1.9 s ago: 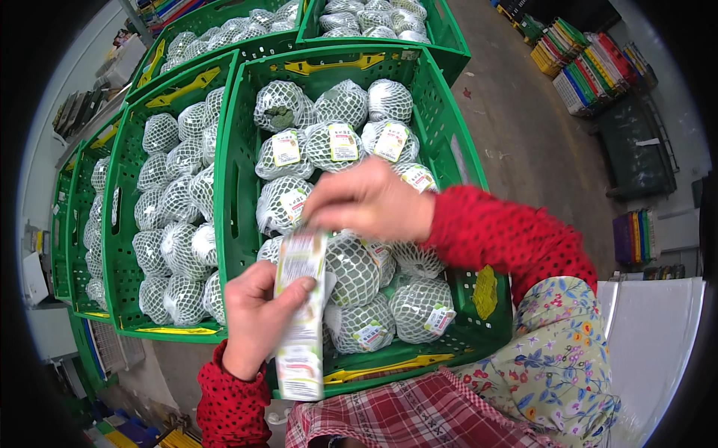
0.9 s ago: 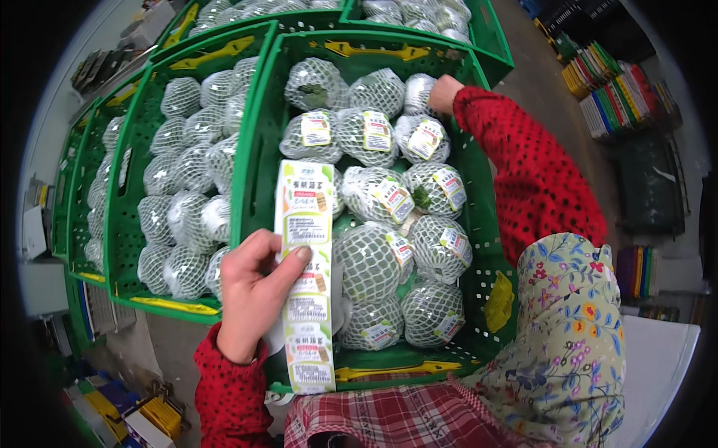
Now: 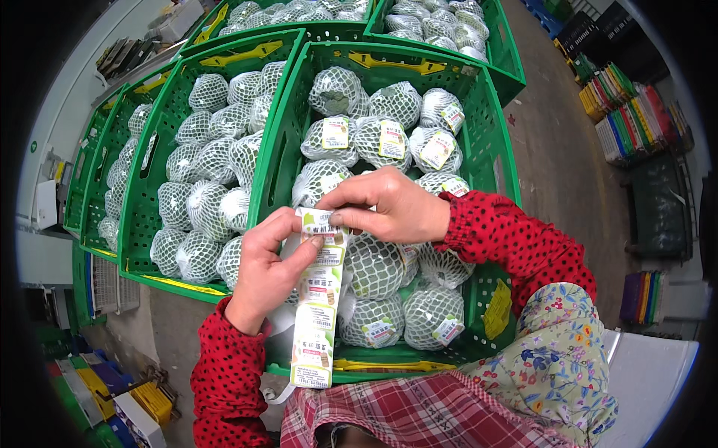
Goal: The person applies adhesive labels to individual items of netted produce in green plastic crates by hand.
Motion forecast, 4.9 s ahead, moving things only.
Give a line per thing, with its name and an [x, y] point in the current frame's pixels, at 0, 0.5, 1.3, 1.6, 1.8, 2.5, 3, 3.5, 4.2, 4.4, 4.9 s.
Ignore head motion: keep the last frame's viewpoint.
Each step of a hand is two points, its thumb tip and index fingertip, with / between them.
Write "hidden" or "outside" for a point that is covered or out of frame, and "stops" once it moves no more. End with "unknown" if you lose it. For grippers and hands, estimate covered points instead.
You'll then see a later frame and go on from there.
long strip of adhesive labels: [319, 297] [331, 276] [315, 264] [313, 268] [309, 289] [308, 254] [289, 246] [147, 309] [100, 413] [87, 415] [142, 306]
white and green label: [322, 233] [413, 104] [405, 108] [414, 106] [414, 106] hidden hidden hidden hidden hidden hidden
white and green label: hidden [343, 208] [321, 191] [317, 191] [307, 215] [352, 95] hidden hidden hidden hidden hidden
white and green label: hidden hidden hidden hidden hidden [312, 191] [277, 181] [126, 306] [139, 241] [159, 243] [186, 244]
left hand: [317, 244]/[314, 231] [326, 249]/[319, 254] [306, 232]/[302, 240] [301, 232]/[299, 233] [308, 234]/[302, 233] [315, 244]/[308, 248] [285, 244]/[282, 241] [158, 310]/[147, 298] unknown
right hand: [339, 220]/[323, 207] [412, 96]/[411, 83] [406, 112]/[404, 97] [323, 185]/[313, 172] [316, 213]/[307, 199] [355, 96]/[356, 81] [297, 138]/[282, 127] [139, 294]/[122, 276] [142, 225]/[151, 223] [163, 233]/[173, 231] [198, 239]/[201, 211]

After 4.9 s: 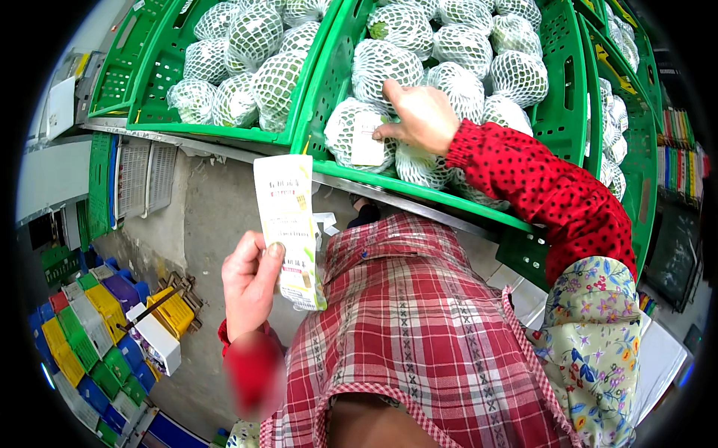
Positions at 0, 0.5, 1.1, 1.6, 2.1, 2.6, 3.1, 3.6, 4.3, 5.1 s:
long strip of adhesive labels: [291, 233] [326, 203] [337, 178] [139, 203] [73, 261] [165, 130] [115, 219] [197, 239] [386, 165] [310, 191]
white and green label: [369, 139] hidden hidden [346, 146] stops
white and green label: [285, 196] [336, 172] [352, 94] [392, 75] [378, 79] hidden hidden hidden hidden [365, 74]
white and green label: hidden hidden hidden [87, 205] [37, 270] [54, 142] [78, 238] [117, 280] [421, 131] [426, 169]
left hand: [278, 245]/[279, 258] [311, 212]/[307, 209] [325, 208]/[322, 201] [142, 212]/[133, 205] [55, 279]/[54, 261] [136, 133]/[150, 127] [75, 234]/[83, 217] [179, 260]/[178, 230] [399, 208]/[387, 176] [312, 234]/[305, 204]
right hand: [379, 134]/[397, 99] [349, 171]/[342, 140] [370, 79]/[369, 78] [391, 82]/[398, 58] [382, 100]/[381, 61] [237, 183]/[248, 118] [223, 96]/[219, 88] [186, 156]/[183, 133] [400, 93]/[392, 77] [420, 165]/[415, 137]

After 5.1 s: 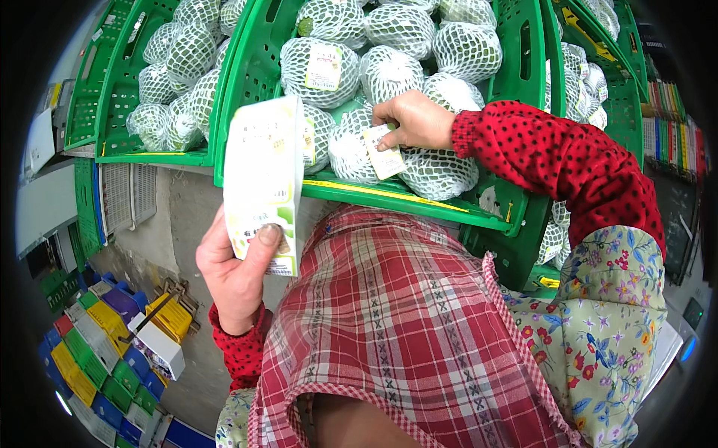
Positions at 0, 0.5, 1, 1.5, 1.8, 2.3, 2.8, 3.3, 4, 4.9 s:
long strip of adhesive labels: [265, 188] [303, 194] [305, 171] [324, 161] [309, 171] [321, 168] [342, 177] [381, 152] [361, 138] [360, 157]
white and green label: [265, 151] [303, 167] [300, 161] [323, 141] [434, 151] [429, 158] stops
white and green label: hidden hidden hidden hidden [309, 155] [324, 148] [343, 169] [478, 99] hidden hidden
white and green label: hidden hidden hidden hidden hidden hidden hidden [400, 124] [380, 102] [383, 109]
left hand: [270, 229]/[263, 201] [312, 236]/[313, 206] [324, 202]/[330, 167] [341, 195]/[332, 178] [329, 208]/[324, 182] [316, 196]/[322, 176] [339, 190]/[334, 180] [361, 195]/[351, 191] [338, 180]/[334, 174] [348, 151]/[317, 125]
right hand: [385, 147]/[377, 119] [358, 112]/[356, 100] [333, 140]/[325, 118] [352, 85]/[329, 55] [432, 151]/[423, 127] [446, 167]/[428, 139] [368, 153]/[359, 130] [477, 96]/[467, 78] [402, 99]/[387, 67] [418, 82]/[405, 66]

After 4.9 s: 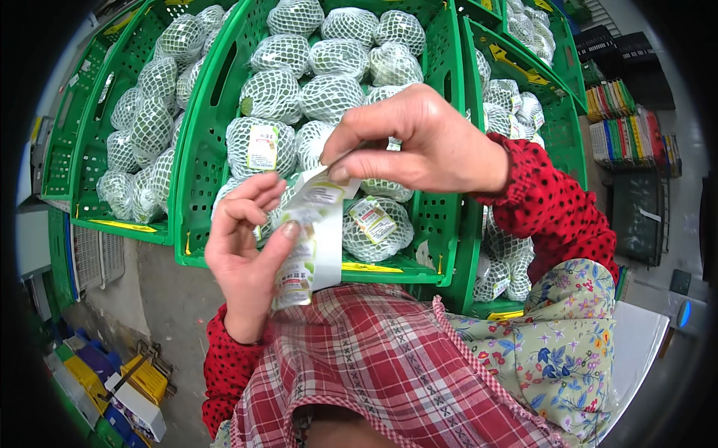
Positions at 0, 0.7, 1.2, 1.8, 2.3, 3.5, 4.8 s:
long strip of adhesive labels: [305, 237] [289, 227] [264, 232] [286, 243] [297, 223] [267, 214] [256, 217]
white and green label: [317, 202] [411, 133] [409, 131] [406, 127] [406, 127] [406, 127] hidden
white and green label: hidden [286, 207] [256, 215] [285, 239] [345, 85] [340, 100] [340, 100]
white and green label: hidden hidden hidden hidden [302, 194] [280, 46] hidden
left hand: [296, 231]/[269, 211] [305, 251]/[300, 224] [281, 250]/[276, 230] [301, 256]/[293, 233] [301, 255]/[294, 248] [275, 250]/[270, 249] [260, 237]/[258, 232]
right hand: [344, 172]/[333, 159] [412, 131]/[406, 119] [404, 130]/[401, 119] [302, 226]/[288, 210] [343, 83]/[350, 70] [290, 37]/[294, 31] [252, 105]/[250, 84]

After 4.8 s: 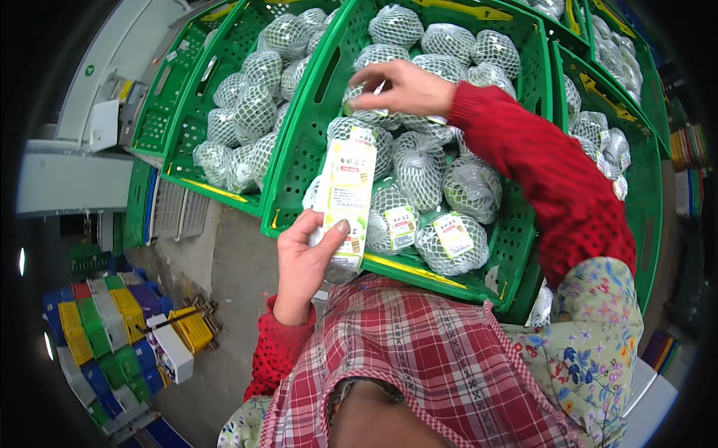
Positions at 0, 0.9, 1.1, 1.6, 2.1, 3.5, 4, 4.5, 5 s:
long strip of adhesive labels: [346, 207] [300, 193] [345, 201] [337, 209] hidden [333, 199] [354, 216] [343, 233] [324, 243]
white and green label: [350, 179] [454, 117] [456, 120] [430, 155] [431, 160] [428, 183] stops
white and green label: hidden hidden hidden hidden hidden [338, 176] [359, 203] [343, 228] [323, 232]
vegetable in white foam net: [418, 170] [418, 170] [422, 179] [410, 183] [418, 176] [418, 202] stops
left hand: [345, 226]/[344, 221] [324, 128]/[312, 114] [422, 158]/[418, 140] [388, 186]/[398, 159] [392, 181]/[408, 159] [339, 174]/[332, 172] [367, 199]/[357, 197] [348, 222]/[341, 218] [336, 220]/[335, 211]
right hand: [356, 107]/[357, 87] [450, 90]/[449, 91] [450, 91]/[448, 94] [422, 135]/[423, 144] [426, 165]/[432, 130] [386, 89]/outside unknown

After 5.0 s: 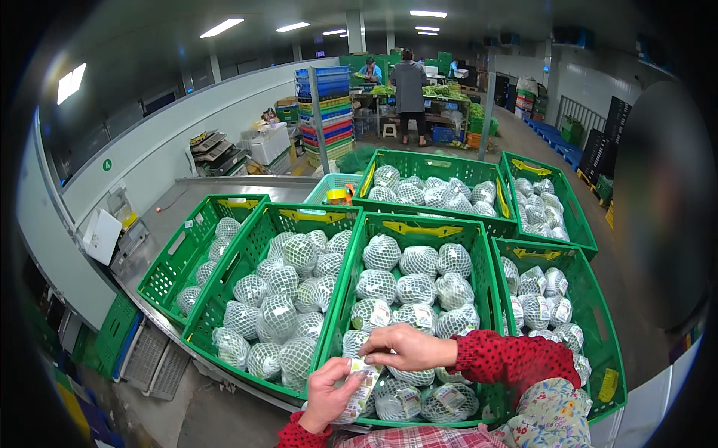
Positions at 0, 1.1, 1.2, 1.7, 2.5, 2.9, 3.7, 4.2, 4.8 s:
long strip of adhesive labels: [356, 392] [362, 387] [351, 378] [359, 375] [358, 369] [361, 368] [364, 375] [367, 367] [370, 363]
white and green label: [361, 377] [383, 288] [377, 288] [384, 281] stops
white and green label: hidden [368, 365] [355, 355] [367, 351] [419, 280] [419, 289] [417, 283] stops
white and green label: hidden hidden hidden hidden [370, 329] [373, 328] [407, 261] [420, 263] [425, 258]
left hand: [362, 376]/[360, 370] [360, 387]/[356, 389] [350, 375]/[348, 371] [362, 366]/[358, 360] [361, 367]/[360, 365] [362, 366]/[363, 359] [372, 362]/[369, 366] [372, 361]/[370, 356] [374, 358]/[373, 352]
right hand: [371, 364]/[362, 352] [380, 289]/[386, 273] [378, 297]/[381, 280] [375, 353]/[365, 340] [415, 278]/[420, 270] [415, 295]/[418, 280] [418, 253]/[416, 252] [421, 265]/[429, 249] [384, 326]/[378, 311]

